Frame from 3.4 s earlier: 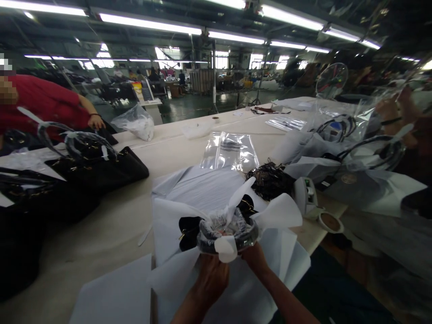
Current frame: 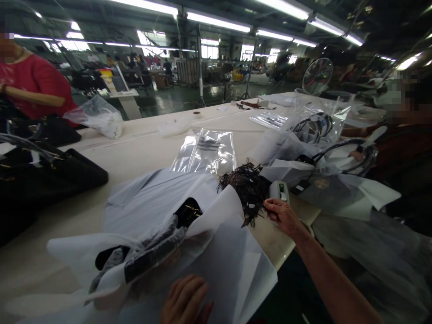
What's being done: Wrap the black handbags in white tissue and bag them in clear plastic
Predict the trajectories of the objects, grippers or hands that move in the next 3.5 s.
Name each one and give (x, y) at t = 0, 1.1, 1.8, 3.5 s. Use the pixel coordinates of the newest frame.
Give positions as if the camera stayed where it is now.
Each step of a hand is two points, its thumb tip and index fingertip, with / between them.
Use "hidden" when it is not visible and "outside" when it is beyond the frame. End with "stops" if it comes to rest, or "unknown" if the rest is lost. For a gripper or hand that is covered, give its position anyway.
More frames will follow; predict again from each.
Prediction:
black handbag wrapped in white tissue: (155, 252) (155, 252) (155, 252) (134, 271)
black hang tag with string: hidden (267, 202) hidden (136, 299)
left hand: (204, 297)/(208, 289) (211, 299)/(216, 298) (202, 305)/(212, 307) (120, 260)/(132, 246)
right hand: (264, 204)/(265, 207) (273, 183)/(275, 187) outside/(194, 296) unknown

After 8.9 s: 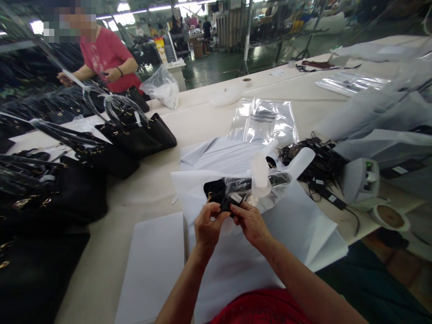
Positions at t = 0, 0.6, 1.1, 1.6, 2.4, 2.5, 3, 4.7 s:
black handbag wrapped in white tissue: (244, 193) (244, 193) (244, 193) (244, 193) (239, 186) (240, 187) (240, 189) (233, 193)
black hang tag with string: (234, 201) (230, 187) (229, 182) (226, 179) (213, 219) (209, 228) (229, 219) hidden
left hand: (225, 210)/(220, 209) (226, 212)/(225, 209) (222, 196)/(218, 199) (217, 191)/(217, 195) (204, 226)/(201, 233) (202, 237)/(198, 243) (232, 230)/(231, 238) (248, 233)/(247, 234)
right hand: (230, 206)/(232, 208) (224, 195)/(225, 194) (223, 192)/(222, 190) (227, 192)/(227, 194) (231, 189)/(232, 186) (229, 190)/(229, 186) (231, 186)/(229, 186) unknown

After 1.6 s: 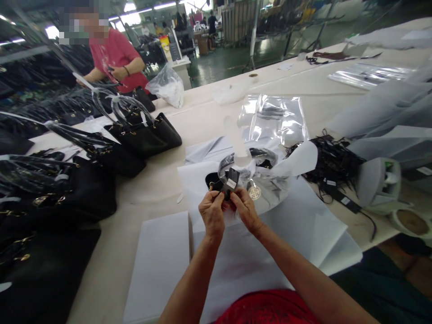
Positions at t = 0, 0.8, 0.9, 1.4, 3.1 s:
black handbag wrapped in white tissue: (246, 183) (244, 189) (245, 190) (245, 190) (236, 196)
black hang tag with string: (231, 181) (218, 221) (213, 230) (234, 221) hidden
left hand: (222, 192)/(222, 197) (209, 229)/(205, 235) (207, 239)/(203, 245) (237, 232)/(236, 240) (254, 236)/(252, 237)
right hand: (232, 194)/(232, 196) (236, 191)/(237, 188) stops

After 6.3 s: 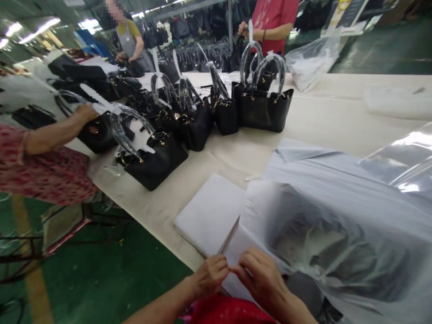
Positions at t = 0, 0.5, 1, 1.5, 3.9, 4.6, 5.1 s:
white cardboard sheet: (211, 212) (212, 214) (194, 205) hidden (372, 220) stops
clear plastic bag: hidden hidden hidden hidden outside outside (428, 142)
left hand: (224, 275)/(228, 278) (185, 284)/(197, 280) (184, 270)/(193, 268) (220, 214)/(223, 210) (359, 209)/(380, 186) (325, 162)/(322, 167) (336, 172)/(327, 173)
right hand: (231, 266)/(234, 264) (236, 235)/(224, 231) (205, 218)/(205, 224) unknown

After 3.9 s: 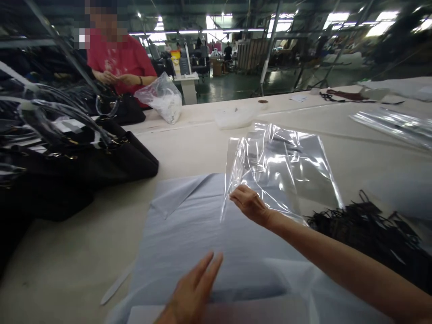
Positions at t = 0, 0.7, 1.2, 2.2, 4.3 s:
black handbag wrapped in white tissue: (236, 297) (236, 297) (236, 297) (236, 297) outside
white cardboard sheet: (226, 313) (226, 313) (226, 313) (226, 313) outside
clear plastic bag: (263, 178) (223, 184) (217, 185) (222, 200) (216, 216)
left hand: (219, 282)/(217, 240) (176, 219)/(181, 224) (197, 220)/(192, 225) (192, 231)/(177, 227) (122, 320)/(131, 290)
right hand: (229, 197)/(230, 201) (224, 221)/(225, 224) (226, 224)/(226, 226) (247, 219)/(259, 223) (299, 279)/(296, 272)

